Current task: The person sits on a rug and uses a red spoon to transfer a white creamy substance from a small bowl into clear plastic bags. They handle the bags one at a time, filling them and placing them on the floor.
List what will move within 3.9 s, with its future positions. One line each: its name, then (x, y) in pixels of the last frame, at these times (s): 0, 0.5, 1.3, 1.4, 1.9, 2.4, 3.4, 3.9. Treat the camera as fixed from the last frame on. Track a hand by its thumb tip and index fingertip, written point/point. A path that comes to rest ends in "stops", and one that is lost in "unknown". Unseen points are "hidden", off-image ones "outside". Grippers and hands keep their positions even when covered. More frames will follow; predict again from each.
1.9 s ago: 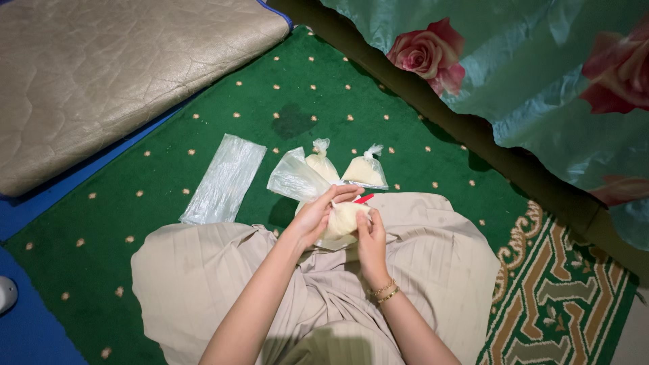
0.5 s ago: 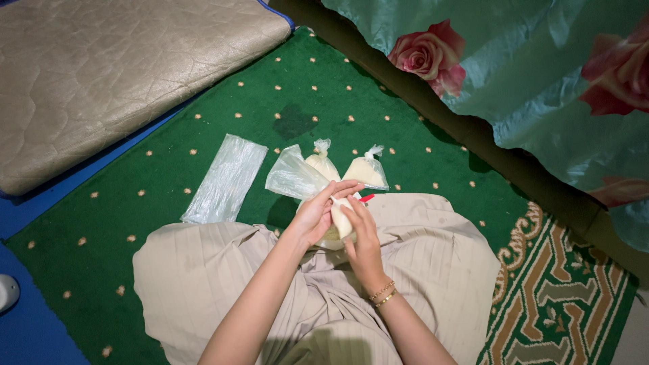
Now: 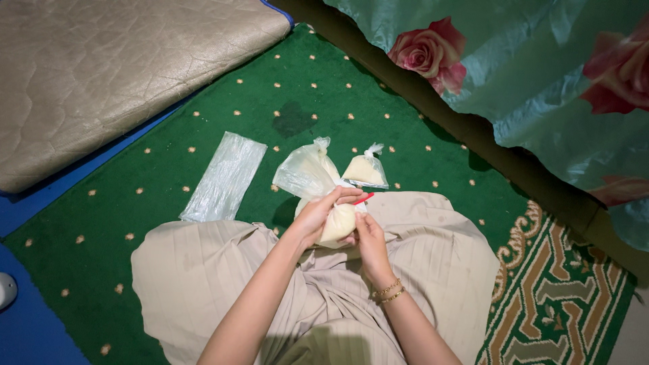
small clear plastic bag with cream-colored filling: (334, 216) (327, 226) (337, 240) (337, 240) (339, 243) (331, 233) (336, 230) (337, 224)
left hand: (337, 187)/(359, 194) (343, 206)/(357, 219) (359, 223)/(364, 247) (358, 222)/(364, 242) (359, 222)/(359, 250) (340, 207)/(344, 222) (346, 213)/(349, 225) (329, 204)/(334, 198)
right hand: (360, 216)/(347, 217) (385, 196)/(374, 194) (349, 176)/(345, 178) (352, 179)/(350, 172) (341, 192)/(337, 195) (369, 173)/(370, 167) (366, 222)/(363, 219) (352, 187)/(354, 190)

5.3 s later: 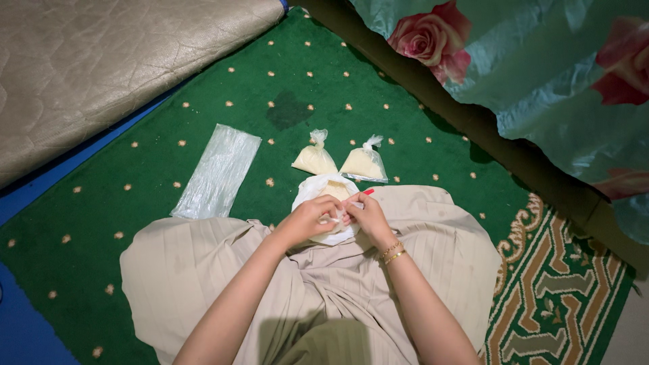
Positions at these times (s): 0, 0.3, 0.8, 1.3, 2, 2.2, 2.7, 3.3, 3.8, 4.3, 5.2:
left hand: (334, 225)/(331, 218) (333, 217)/(332, 210) (333, 206)/(332, 203) (329, 205)/(329, 204) (331, 207)/(333, 208) (333, 209)/(333, 206) (332, 205)/(329, 200) (327, 206)/(330, 202) (332, 210)/(333, 206) (330, 208)/(331, 207) (331, 203)/(333, 193)
right hand: (346, 203)/(346, 205) (344, 203)/(345, 205) (339, 220)/(344, 215) (338, 224)/(332, 213) (337, 213)/(341, 209) stops

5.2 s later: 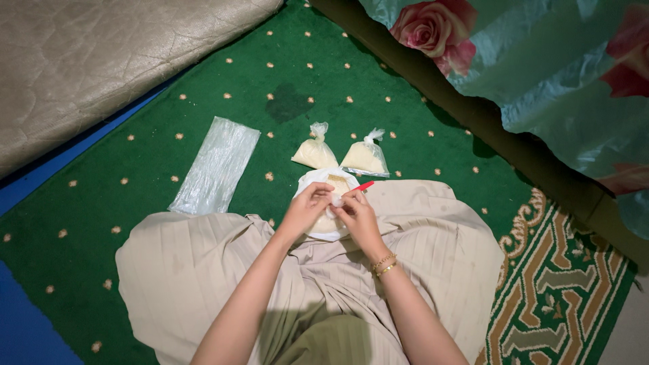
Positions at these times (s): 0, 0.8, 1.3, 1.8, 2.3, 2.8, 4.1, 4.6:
small clear plastic bag with cream-colored filling: (327, 217) (335, 215) (332, 215) (325, 206) (332, 197) (326, 193) (341, 140) (338, 134)
left hand: (330, 199)/(332, 189) (341, 210)/(339, 200) (336, 203)/(336, 201) (317, 189)/(320, 191) (315, 187)/(317, 188) (308, 182)/(312, 181) (291, 171)/(291, 158) (292, 173)/(293, 161)
right hand: (334, 209)/(337, 204) (343, 191)/(346, 196) (348, 195)/(344, 187) (345, 200)/(343, 196) (334, 203)/(346, 178) (325, 216)/(333, 197) (349, 152)/(358, 149) (343, 169)/(347, 150)

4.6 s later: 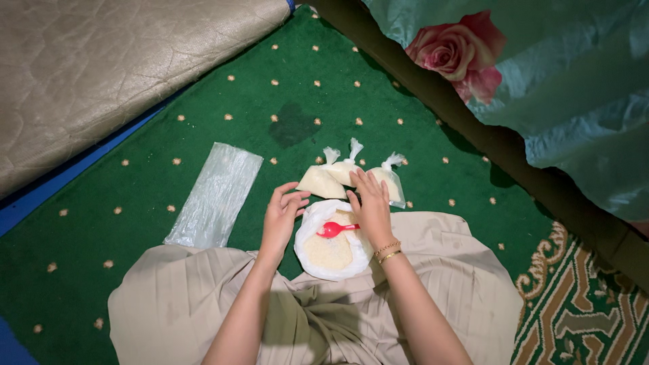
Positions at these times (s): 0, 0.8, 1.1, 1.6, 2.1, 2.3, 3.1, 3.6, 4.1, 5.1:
small clear plastic bag with cream-colored filling: (343, 170) (334, 186) stops
empty clear plastic bag: (215, 196) (215, 196) (215, 196) (230, 212) (232, 217) (254, 219) (299, 219) (303, 200) (302, 200) (307, 188)
left hand: (296, 198)/(297, 184) (263, 194)/(263, 188) (225, 191)/(224, 183) (232, 195)/(226, 188) (243, 193)/(246, 186) (256, 195)/(260, 188) (304, 208)/(305, 195) (323, 223)/(325, 214) (320, 221)/(324, 214) (332, 230)/(328, 207)
right hand: (348, 193)/(352, 174) (319, 204)/(317, 197) (296, 205)/(295, 199) (280, 201)/(282, 197) (291, 196)/(306, 177) (303, 191)/(314, 173) (357, 203)/(357, 202) (350, 222)/(350, 220) (359, 203)/(358, 187) (342, 212)/(350, 214)

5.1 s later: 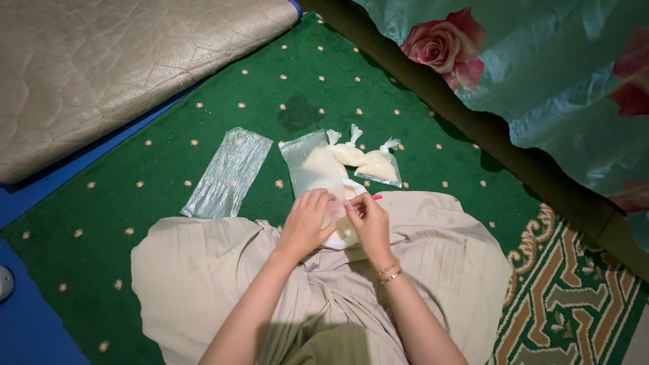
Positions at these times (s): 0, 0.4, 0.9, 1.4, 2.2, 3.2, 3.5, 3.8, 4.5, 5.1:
empty clear plastic bag: (315, 173) (317, 175) (321, 175) (306, 177) (316, 193) (319, 190) (323, 186) (321, 186) (310, 190) (326, 192)
left hand: (335, 221)/(333, 198) (310, 202)/(307, 192) (315, 204)/(306, 201) (303, 196)/(304, 195) (302, 193)/(307, 194) (314, 200)/(315, 190) (310, 201)/(308, 192) (309, 202)/(302, 196) (308, 195)/(309, 193) (310, 192)/(316, 195)
right hand: (346, 204)/(353, 206) (347, 208)/(355, 209) (352, 207)/(357, 203) (344, 207)/(349, 207) (353, 203)/(348, 207) (345, 212)/(348, 203) (357, 209)/(367, 202) (354, 210)/(362, 207) (354, 202)/(357, 204) (361, 198)/(354, 201)

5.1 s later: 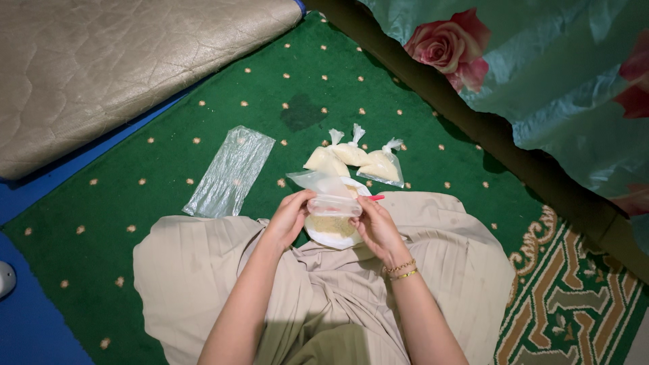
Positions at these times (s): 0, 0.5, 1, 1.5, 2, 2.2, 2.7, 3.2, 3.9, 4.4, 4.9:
empty clear plastic bag: (327, 193) (328, 183) (332, 178) (331, 177) (323, 192) (326, 193) (333, 185) (337, 181) (330, 183) (328, 192) (335, 192)
left hand: (310, 193)/(316, 196) (319, 201)/(314, 190) (313, 195)/(309, 189) (312, 193)/(311, 195) (313, 193)/(314, 196) (309, 193)/(314, 195) (321, 203)/(318, 192) (320, 200)/(311, 192) (311, 194)/(311, 194) (316, 192)/(320, 196) (322, 202)/(312, 188)
right hand: (362, 198)/(355, 202) (345, 211)/(354, 204) (355, 208)/(361, 200) (357, 204)/(362, 204) (359, 202)/(355, 204) (359, 198)/(352, 201) (349, 210)/(356, 205) (351, 211)/(356, 200) (354, 207)/(357, 206) (362, 201)/(357, 204) (355, 204)/(358, 201)

